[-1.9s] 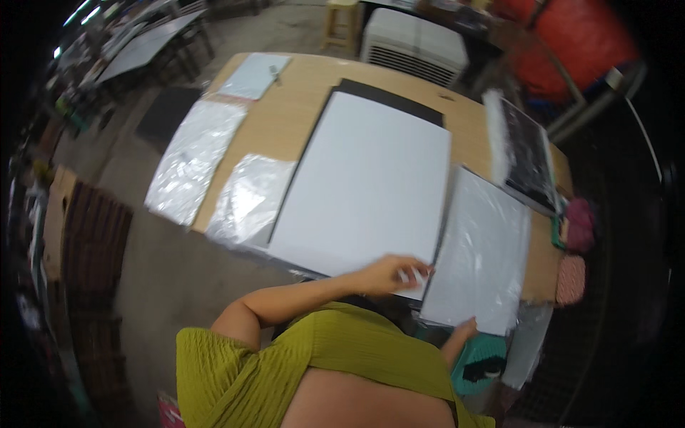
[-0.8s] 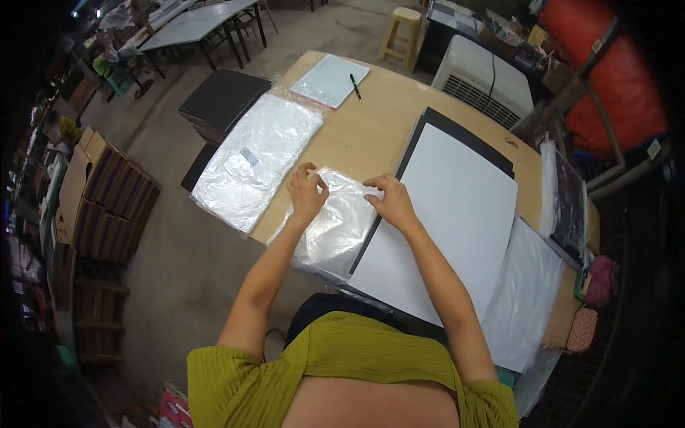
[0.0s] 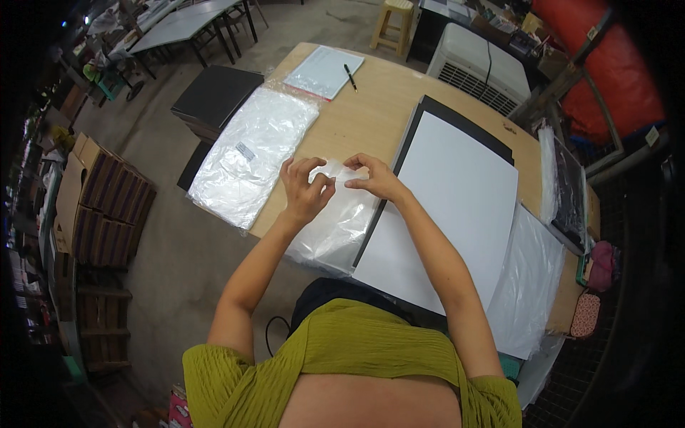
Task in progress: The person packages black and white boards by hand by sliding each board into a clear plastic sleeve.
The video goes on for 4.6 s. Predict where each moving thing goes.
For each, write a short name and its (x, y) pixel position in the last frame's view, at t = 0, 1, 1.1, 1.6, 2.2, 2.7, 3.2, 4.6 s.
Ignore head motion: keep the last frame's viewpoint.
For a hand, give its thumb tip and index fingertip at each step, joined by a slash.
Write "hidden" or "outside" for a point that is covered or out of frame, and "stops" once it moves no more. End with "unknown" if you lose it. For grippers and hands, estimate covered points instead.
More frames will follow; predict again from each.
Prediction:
clear plastic sleeve: (334, 217) (340, 221) (345, 223) (346, 221) (344, 207) (343, 198) (312, 207) (463, 297)
left hand: (330, 179)/(326, 178) (350, 189)/(346, 167) (367, 174)/(360, 160) (356, 168)/(350, 158) (356, 166)/(357, 147) (353, 160)/(353, 163) (269, 199)/(285, 205) (378, 238)/(372, 230)
right hand: (350, 179)/(349, 168) (371, 153)/(371, 151) (366, 149)/(366, 148) (367, 174)/(368, 165) (366, 164)/(369, 160) (373, 160)/(372, 158) (422, 283)/(391, 276) (508, 317)/(508, 316)

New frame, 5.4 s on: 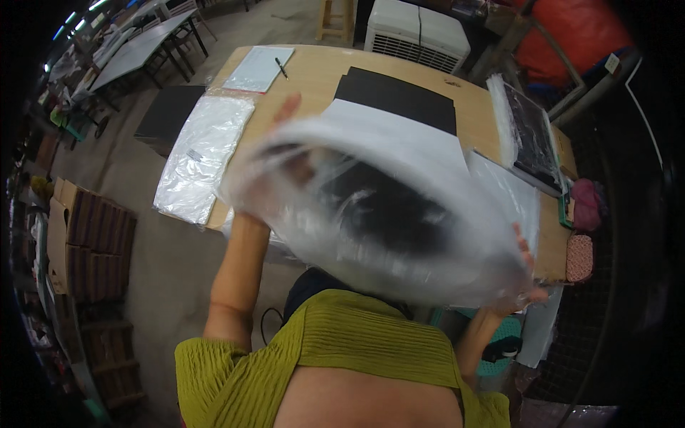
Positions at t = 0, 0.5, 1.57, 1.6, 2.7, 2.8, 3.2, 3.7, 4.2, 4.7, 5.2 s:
clear plastic sleeve: (380, 214) (520, 75) (442, 199) (457, 200) (494, 228) stops
black and white board: (391, 177) (457, 120) (440, 197) (455, 199) (488, 225) stops
clear plastic sleeve: (271, 182) (271, 182) (271, 182) (271, 182) (283, 193) (281, 191) (259, 220) (264, 193) (256, 201) (272, 196) (374, 236)
left hand: (264, 161)/(277, 119) outside (351, 260)/(370, 243) (372, 264)/(392, 247) (271, 186)/(269, 171) (270, 189)/(266, 174) (265, 199)/(259, 193) (236, 167)/(239, 155) (257, 193)/(252, 156) (285, 148)/(269, 145) (284, 208)/(305, 213)
right hand: (523, 268)/(527, 245) (638, 134)/(639, 111) (494, 296)/(493, 284) (502, 298)/(502, 285) (378, 169)/(371, 157) (349, 172)/(342, 161) (276, 195)/(272, 186) (337, 171)/(335, 142) (271, 154)/(275, 151) (315, 131)/(317, 127) (479, 214)/(468, 221)

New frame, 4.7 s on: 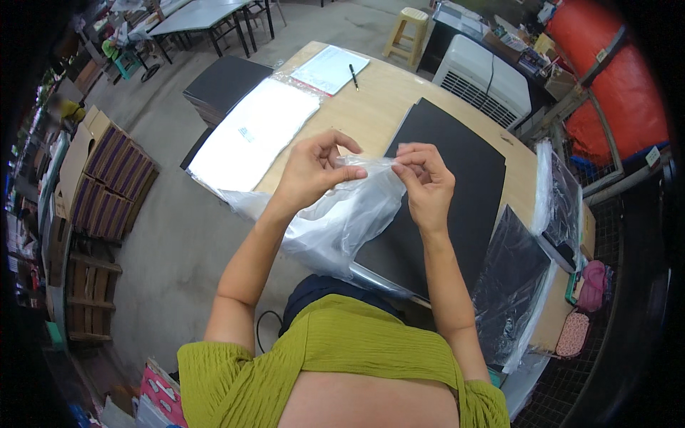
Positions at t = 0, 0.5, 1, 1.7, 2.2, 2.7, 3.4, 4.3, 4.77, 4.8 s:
clear plastic sleeve: (337, 214) (437, 284) (495, 324) (458, 262) (402, 276) (419, 281) (589, 162) (418, 222) (509, 285) (513, 289)
black and white board: (449, 198) (449, 198) (449, 198) (449, 198) (433, 196) (441, 209) (514, 198) (420, 222) (510, 283) (513, 287)
left hand: (359, 168)/(343, 160) (344, 228)/(361, 237) (384, 267)/(395, 269) (323, 117)/(391, 141) (340, 226)/(333, 215) (358, 232)/(365, 178) outside (287, 261)/(306, 231) (435, 332)/(454, 309) (440, 336)/(459, 314)
right hand: (394, 161)/(395, 157) (518, 281)/(507, 283) (520, 328)/(510, 325) (501, 361)/(497, 354) (469, 304)/(472, 297) (493, 310)/(493, 303) (650, 237)/(661, 212) (454, 331)/(461, 304) (511, 373)/(517, 356) (513, 375)/(519, 359)

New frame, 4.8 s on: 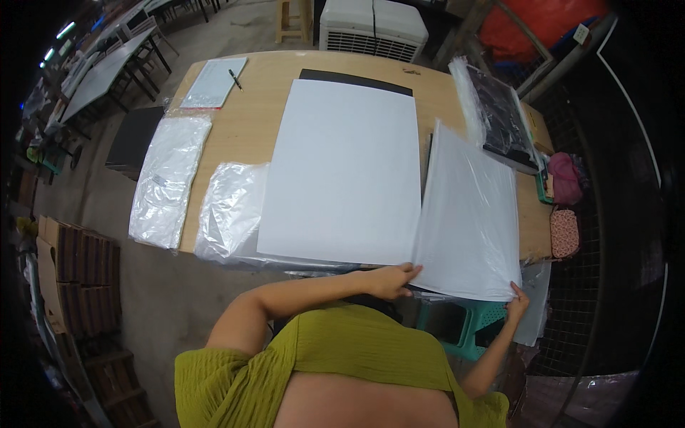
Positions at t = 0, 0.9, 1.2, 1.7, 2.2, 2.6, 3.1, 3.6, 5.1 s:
clear plastic sleeve: (232, 212) (239, 207) (220, 212) (222, 204) (211, 208) (219, 210) (217, 209) (206, 226) (303, 171)
left hand: (408, 294)/(419, 264) (228, 181)/(225, 180) (217, 167)/(208, 165) (225, 175)/(214, 159) (223, 187)/(215, 167) (231, 160)/(222, 157) (234, 167)/(225, 147) (224, 215)/(229, 229) (200, 116)/(215, 101)
right hand: (513, 300)/(512, 282) (338, 178)/(329, 162) (236, 161)/(233, 150) (250, 143)/(249, 140) (226, 144)/(226, 144) (240, 154)/(240, 147) (242, 153)/(243, 148) (237, 200)/(244, 204) (462, 216)/(451, 216)

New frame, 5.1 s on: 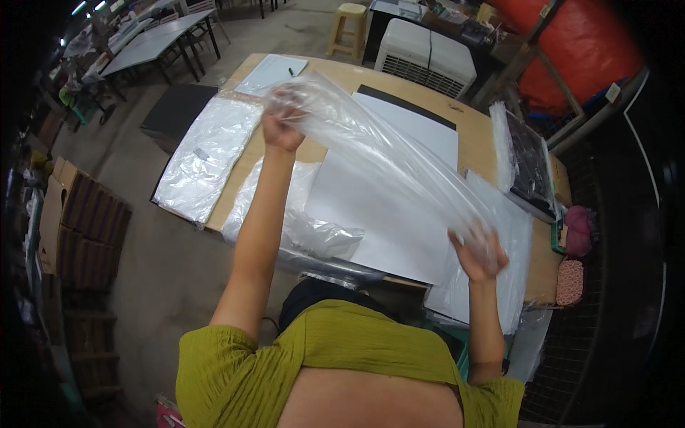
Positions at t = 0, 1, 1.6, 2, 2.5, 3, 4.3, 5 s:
clear plastic sleeve: (385, 166) (377, 253) (536, 83) (386, 140) (374, 196) (495, 254) (485, 231) (485, 231)
black and white board: (387, 193) (382, 192) (435, 133) (367, 218) (374, 202) (496, 253) (482, 229) (482, 229)
left hand: (274, 98)/(292, 88) (304, 224)/(319, 183) outside (299, 144)/(299, 137) (255, 273)/(271, 244) (433, 325)/(453, 294) (282, 167)/(275, 164) (287, 195)/(285, 162)
right hand: (496, 237)/(487, 236) (481, 281)/(480, 270) (621, 130)/(616, 105) (465, 192)/(463, 180) (438, 318)/(434, 301) (520, 336)/(519, 326) (281, 106)/(278, 92) (295, 130)/(294, 121)

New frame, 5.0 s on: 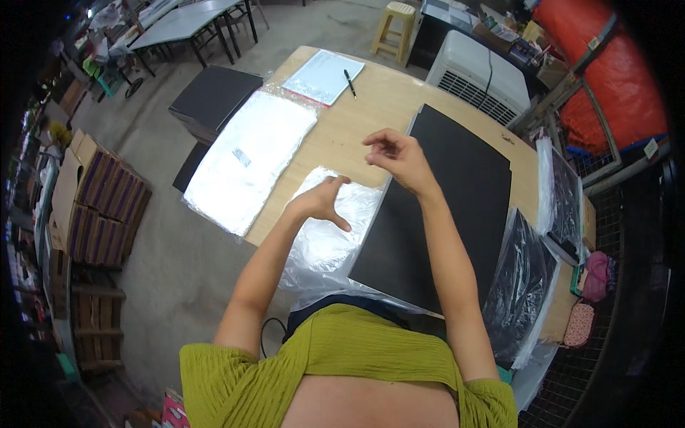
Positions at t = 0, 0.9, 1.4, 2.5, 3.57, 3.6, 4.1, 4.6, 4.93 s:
clear plastic sleeve: (332, 225) (330, 247) (403, 264) (436, 288) (573, 275) (579, 272) (481, 184) (423, 246) (484, 271)
black and white board: (444, 212) (444, 212) (444, 212) (450, 212) (524, 228) (531, 223) (425, 254) (426, 245) (484, 269)
left hand: (344, 224)/(343, 185) (352, 239)/(348, 251) (325, 237)/(346, 245) (373, 246)/(364, 244) (485, 170)/(534, 126) (519, 151)/(561, 109) (374, 164)/(383, 140) (300, 300)/(317, 264) (404, 312)/(419, 293)
right hand: (370, 163)/(369, 151) (356, 223)/(351, 222) (522, 319)/(502, 318) (498, 312)/(499, 311) (619, 302)/(633, 308) (630, 293)/(643, 296) (530, 242)/(533, 218) (476, 348)/(480, 328) (508, 358)/(516, 338)

